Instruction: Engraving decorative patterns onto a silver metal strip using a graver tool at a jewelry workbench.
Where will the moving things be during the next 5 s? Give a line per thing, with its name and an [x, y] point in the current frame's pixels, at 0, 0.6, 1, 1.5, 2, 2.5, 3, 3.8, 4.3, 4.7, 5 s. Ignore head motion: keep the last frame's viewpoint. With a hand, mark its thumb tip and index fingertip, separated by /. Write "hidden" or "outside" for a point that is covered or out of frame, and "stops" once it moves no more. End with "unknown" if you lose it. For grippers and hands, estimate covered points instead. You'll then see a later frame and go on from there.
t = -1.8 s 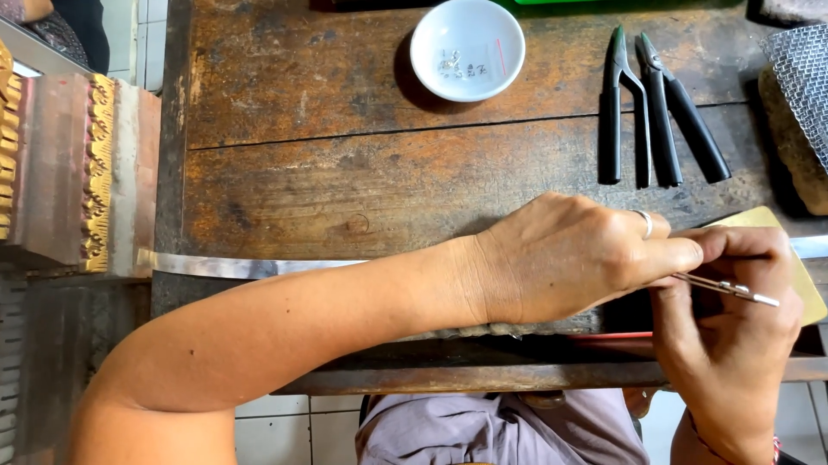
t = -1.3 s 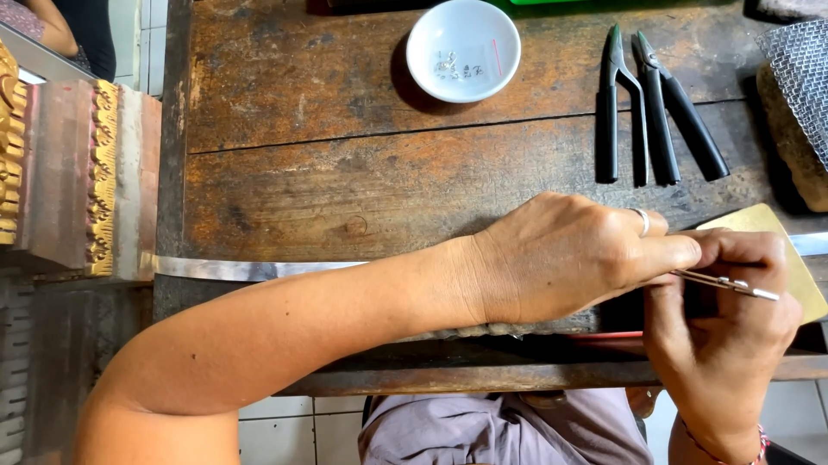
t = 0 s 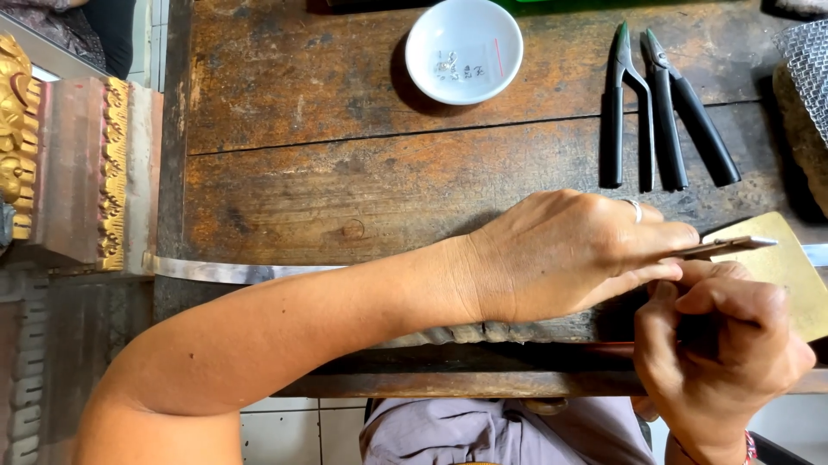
flat steel tweezers: [712, 249] [667, 175] [668, 174] [658, 175] [636, 163] [636, 172] [643, 184] [642, 181] [655, 186] [737, 182] [731, 170]
thin pointed metal pin: hidden [629, 273] [625, 276] [634, 278] [615, 276] [670, 276] [656, 275] [649, 273] [646, 275] stops
left hand: [677, 281]/[687, 250] [669, 240]/[634, 234] [667, 242]/[634, 233] [664, 244]/[625, 238] [655, 228]/[629, 221] [662, 235]/[635, 226] [663, 243]/[635, 228] [663, 241]/[634, 228] [673, 248]/[645, 234] [701, 246]/[703, 209] [702, 234]/[686, 216]
right hand: [662, 291]/[699, 308] [640, 287]/[671, 298] [636, 288]/[672, 302] [649, 296]/[686, 306] [635, 290]/[663, 316] [696, 309]/[738, 333] [665, 286]/[697, 307] [659, 286]/[691, 307] [655, 288]/[692, 306] [658, 301]/[694, 321] [655, 296]/[696, 316]

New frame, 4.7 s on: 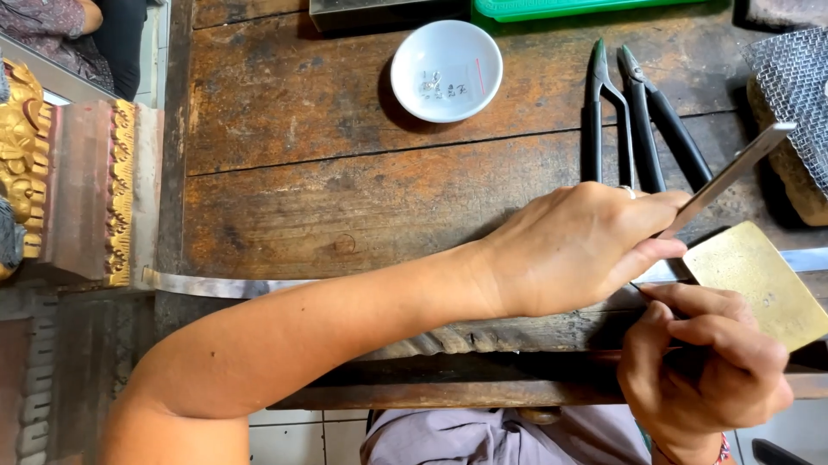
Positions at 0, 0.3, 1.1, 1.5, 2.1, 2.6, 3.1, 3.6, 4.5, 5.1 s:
flat steel tweezers: [714, 191] [710, 179] [731, 200] [730, 204] [724, 200] [723, 219] [712, 248] [719, 265] [714, 264] [723, 286]
left hand: [682, 252]/[684, 216] [684, 241]/[670, 224] [691, 255]/[703, 217] [690, 258]/[704, 224] [687, 255]/[704, 211] [681, 266]/[696, 234] [676, 279]/[688, 244] [674, 284]/[697, 254] [676, 286]/[691, 256] [680, 296]/[691, 267]
right hand: [647, 307]/[681, 326] [644, 302]/[683, 321] [645, 298]/[682, 315] [645, 300]/[677, 319] [644, 304]/[676, 324] [648, 305]/[680, 324] [694, 296]/[736, 297] [685, 274]/[713, 250] [680, 277]/[706, 257] [664, 276]/[697, 257]

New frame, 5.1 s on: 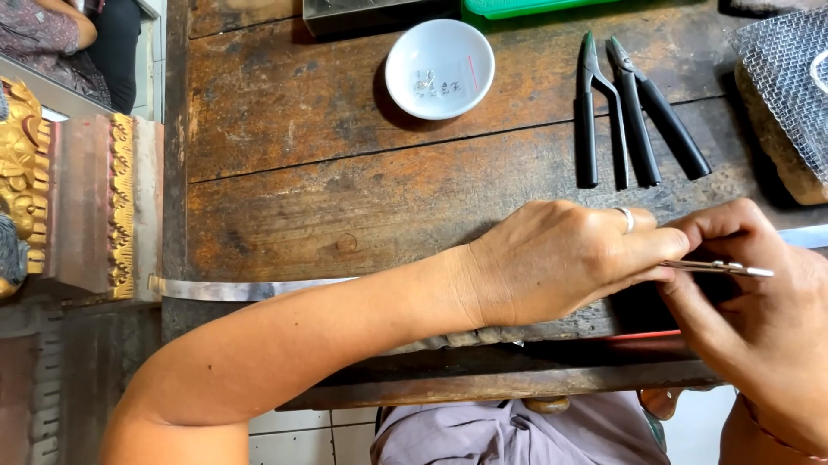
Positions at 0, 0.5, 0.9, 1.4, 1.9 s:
flat steel tweezers: [709, 267] [707, 263] [694, 252] [686, 251] [666, 229]
left hand: [667, 280]/[676, 250] [663, 278]/[677, 251] [663, 275]/[676, 244] [665, 271]/[672, 244] [667, 263]/[648, 243]
right hand: [655, 262]/[686, 240] [653, 260]/[682, 239] [658, 259]/[683, 243] [669, 264]/[688, 246] [672, 275]/[696, 259]

